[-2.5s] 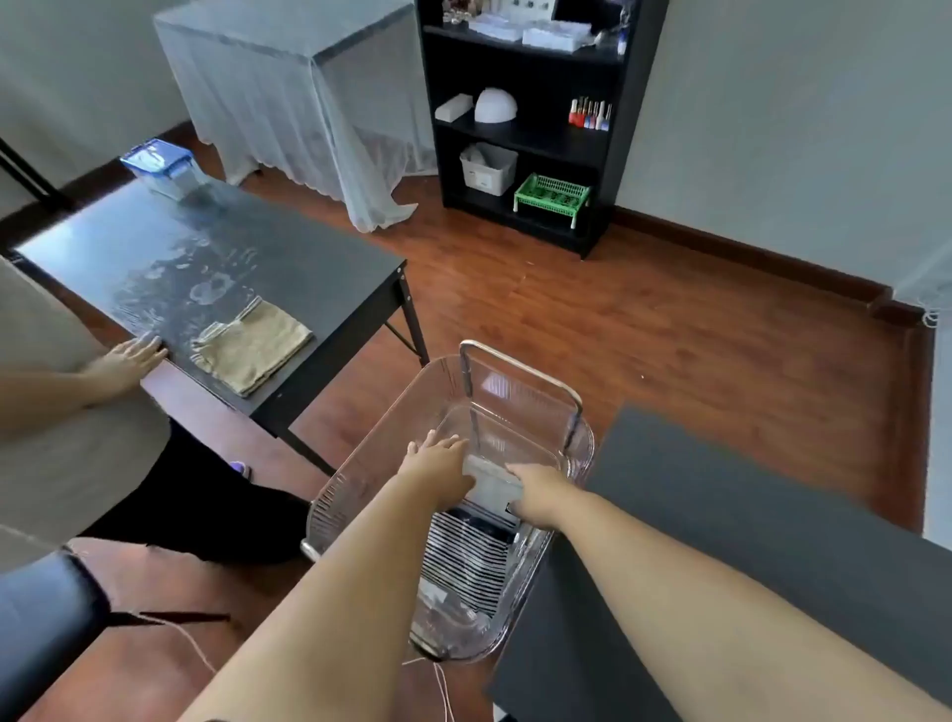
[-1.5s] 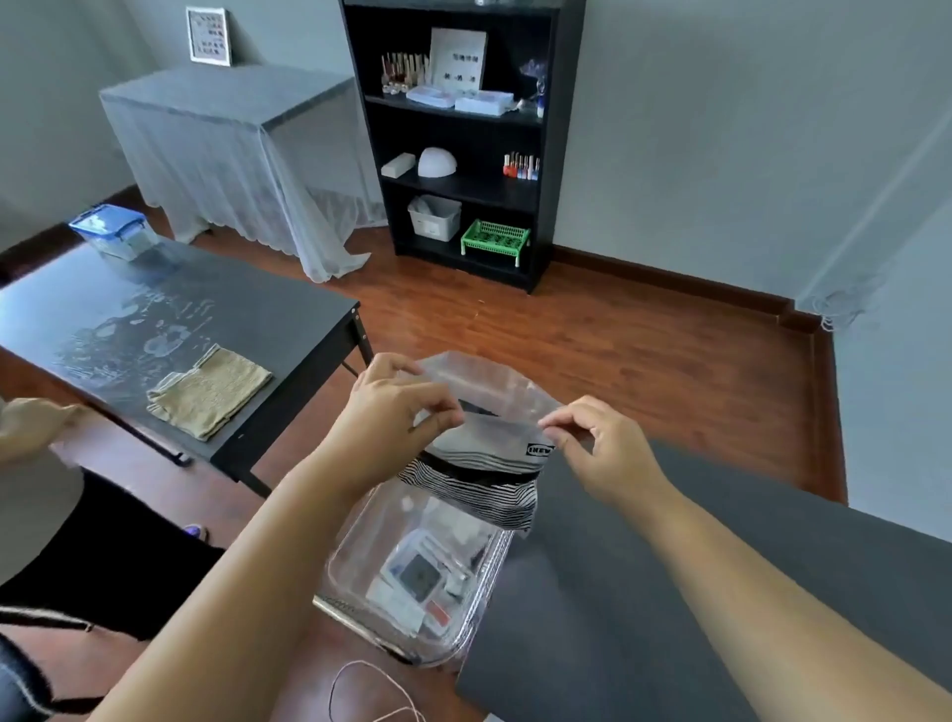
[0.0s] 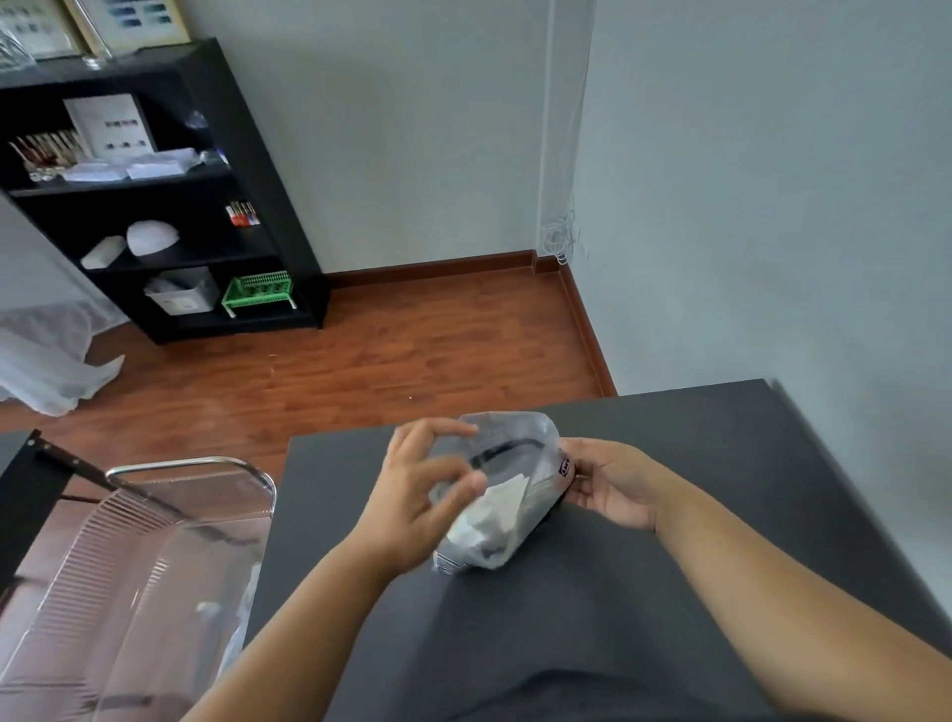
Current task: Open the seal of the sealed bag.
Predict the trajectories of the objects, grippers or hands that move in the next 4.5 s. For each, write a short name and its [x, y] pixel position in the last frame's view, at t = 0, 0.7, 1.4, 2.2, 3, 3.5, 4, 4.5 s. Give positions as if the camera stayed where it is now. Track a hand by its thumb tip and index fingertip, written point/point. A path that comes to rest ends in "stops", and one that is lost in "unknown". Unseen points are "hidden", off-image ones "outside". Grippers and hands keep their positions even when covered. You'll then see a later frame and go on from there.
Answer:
clear zip bag with black stripes: [501, 493] [536, 541] [547, 510] [568, 528] [573, 515] [575, 527] [560, 499] [556, 486]
left hand: [484, 472]/[478, 498] [541, 476]/[529, 480] [501, 455]/[501, 463] [509, 482]/[513, 482] [536, 452]/[536, 440] [527, 472]/[532, 452] [496, 477]/[499, 468] [488, 450]/[490, 453]
right hand: [555, 448]/[542, 453] [547, 485]/[554, 467] [557, 474]/[575, 471] [586, 465]/[593, 466] [559, 444]/[556, 442] [546, 470]/[553, 468] [556, 466]/[573, 464] [568, 469]/[583, 456]

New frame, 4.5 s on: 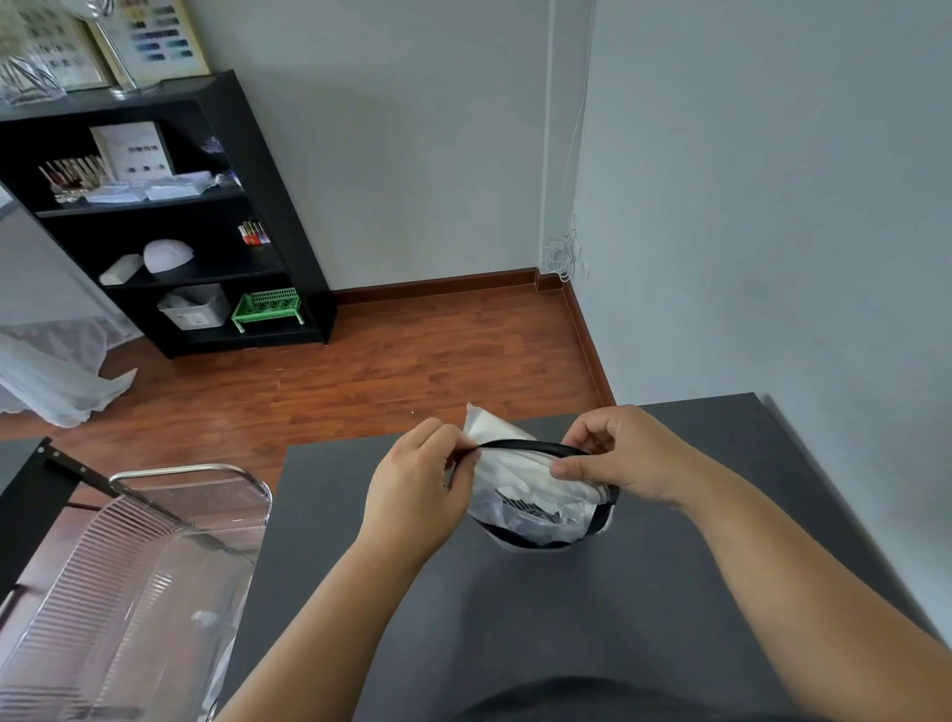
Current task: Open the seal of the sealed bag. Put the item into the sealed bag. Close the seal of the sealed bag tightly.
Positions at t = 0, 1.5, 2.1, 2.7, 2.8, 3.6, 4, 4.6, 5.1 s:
clear zip bag with black stripes: [533, 490] [544, 497] [541, 520] [518, 502] [516, 496] [542, 507] [550, 498] [555, 482] [555, 494]
left hand: [469, 455]/[470, 457] [525, 475]/[517, 433] [539, 464]/[535, 468] [482, 414]/[479, 435] [470, 404]/[473, 423] [518, 486]/[485, 486] [478, 481]/[481, 475] [491, 455]/[491, 446] [472, 483]/[474, 474]
right hand: [543, 472]/[559, 461] [593, 449]/[586, 447] [582, 421]/[557, 422] [568, 484]/[559, 480] [577, 484]/[566, 479] [574, 406]/[574, 408] [629, 397]/[636, 380] [546, 418]/[548, 421] [563, 396]/[568, 400]

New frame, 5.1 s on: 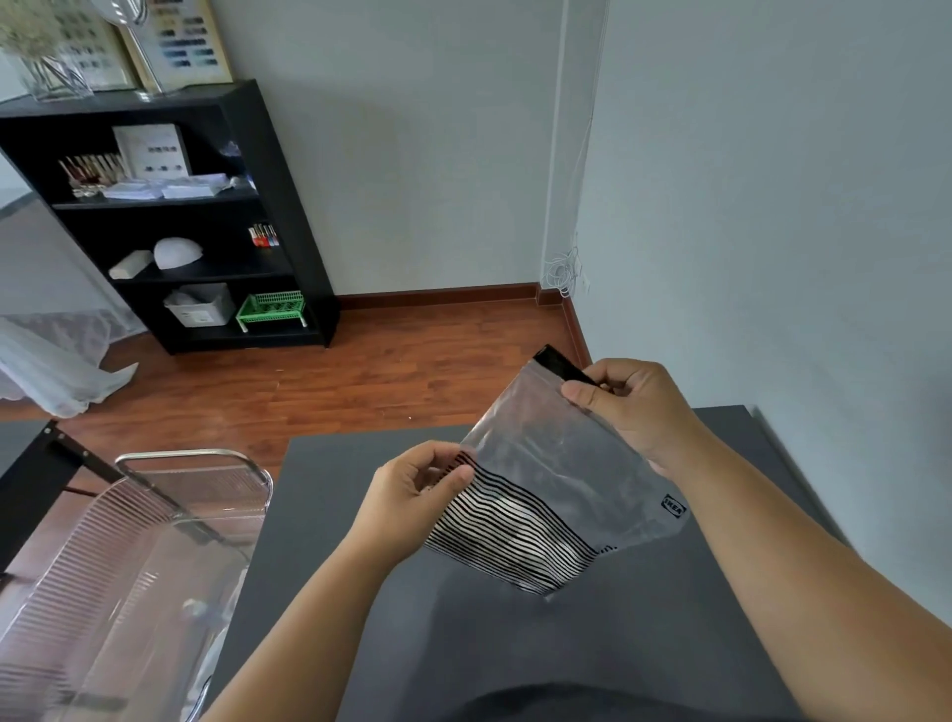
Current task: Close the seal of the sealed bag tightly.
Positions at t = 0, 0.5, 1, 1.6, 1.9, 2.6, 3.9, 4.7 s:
clear zip bag with black stripes: [550, 479] [484, 489] [507, 450] [510, 490] [500, 495] [508, 499] [544, 488] [548, 489]
left hand: [473, 468]/[475, 459] [397, 417]/[409, 421] [389, 436]/[388, 451] [405, 443]/[403, 431] [506, 448]/[492, 424] [526, 459]/[512, 456] [453, 439]/[440, 459] [476, 437]/[468, 459]
right hand: [561, 388]/[565, 391] [558, 490]/[567, 482] [599, 392]/[591, 393] [580, 437]/[571, 420] [562, 438]/[557, 439] [553, 460]/[571, 459] [507, 447]/[516, 449] [502, 451]/[527, 455]

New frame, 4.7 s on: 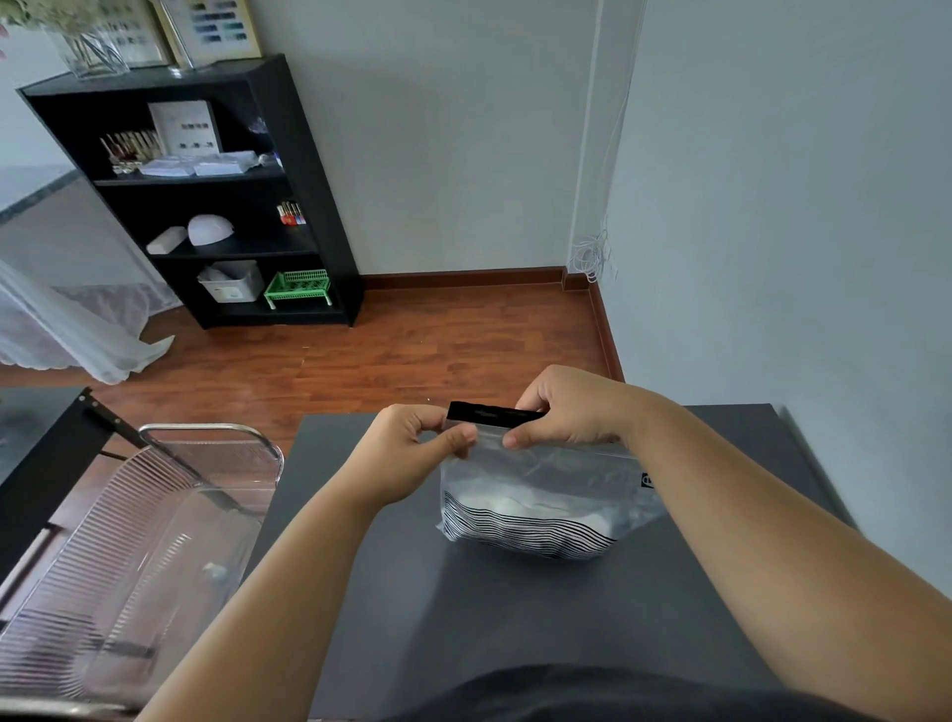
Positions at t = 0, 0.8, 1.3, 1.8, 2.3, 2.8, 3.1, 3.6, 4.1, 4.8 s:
clear zip bag with black stripes: [543, 485] [551, 488] [540, 495] [503, 487] [477, 495] [453, 497] [460, 502] [462, 499] [463, 502] [462, 485]
left hand: [472, 427]/[464, 450] [478, 424]/[466, 453] [457, 429]/[457, 431] [426, 426]/[434, 430] [416, 447]/[416, 460] [411, 435]/[404, 443] [446, 455]/[433, 456] [467, 456]/[455, 455] [484, 458]/[482, 453] [418, 435]/[405, 440]
right hand: [497, 444]/[523, 449] [504, 447]/[526, 455] [469, 443]/[479, 442] [456, 444]/[470, 446] [467, 467]/[494, 473] [477, 466]/[494, 471] [489, 463]/[508, 469] [523, 468]/[549, 472] [504, 458]/[520, 463] [553, 442]/[568, 450]

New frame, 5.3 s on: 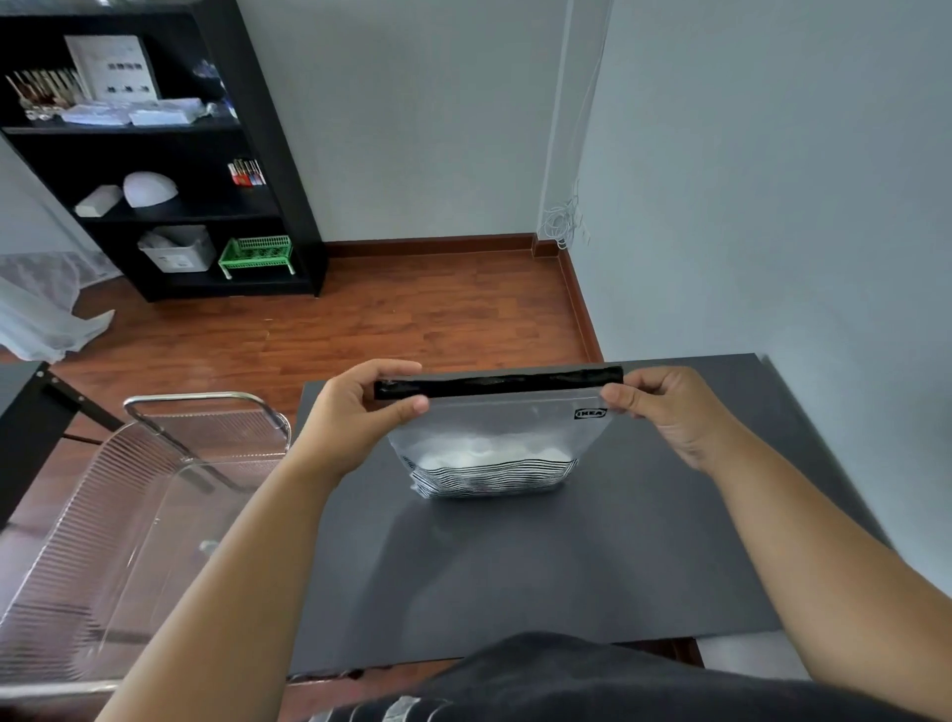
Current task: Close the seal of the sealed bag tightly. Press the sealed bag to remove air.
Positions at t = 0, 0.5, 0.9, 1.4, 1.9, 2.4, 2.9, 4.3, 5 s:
clear zip bag with black stripes: [497, 433] [515, 483] [511, 501] stops
left hand: [428, 402]/[423, 373] [410, 412]/[394, 368] [493, 485]/[476, 446] [494, 503]/[489, 459] [497, 503]/[492, 460] [498, 500]/[494, 458] [499, 498]/[494, 456] [500, 500]/[495, 460] [452, 450]/[432, 414]
right hand: [605, 391]/[604, 404] [616, 371]/[618, 403] [530, 469]/[537, 428] [519, 505]/[519, 460] [522, 506]/[522, 460] [524, 503]/[525, 460] [523, 501]/[525, 458] [525, 501]/[523, 461] [561, 439]/[568, 406]

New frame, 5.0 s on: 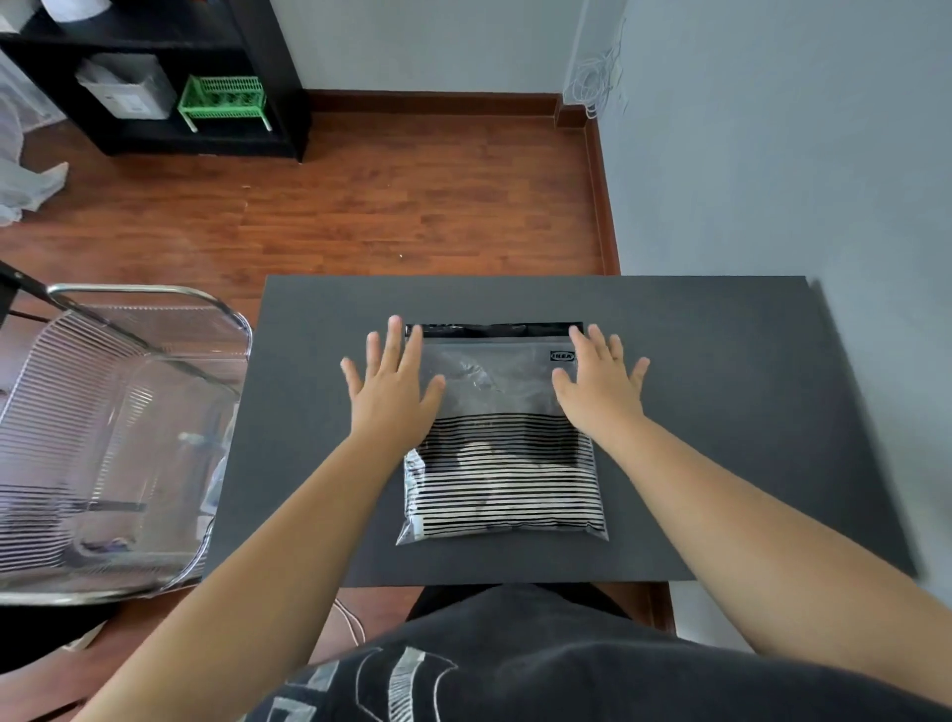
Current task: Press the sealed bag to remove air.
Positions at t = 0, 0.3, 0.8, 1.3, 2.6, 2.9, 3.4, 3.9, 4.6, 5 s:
clear zip bag with black stripes: [500, 429] [500, 431] [503, 445] [498, 444] [489, 449] [492, 450] [495, 455] stops
left hand: [433, 373]/[412, 328] [470, 340]/[472, 320] [471, 351]/[485, 343] [463, 351]/[484, 348] [479, 444]/[473, 398] [474, 443]/[470, 397] [450, 413]/[439, 366] [439, 409]/[420, 367] [437, 402]/[410, 360] [486, 466]/[466, 391]
right hand: [560, 367]/[573, 328] [520, 339]/[510, 328] [499, 352]/[499, 344] [505, 350]/[503, 354] [490, 449]/[504, 401] [506, 444]/[524, 396] [551, 411]/[576, 367] [552, 407]/[576, 369] [572, 397]/[592, 362] [489, 464]/[516, 396]

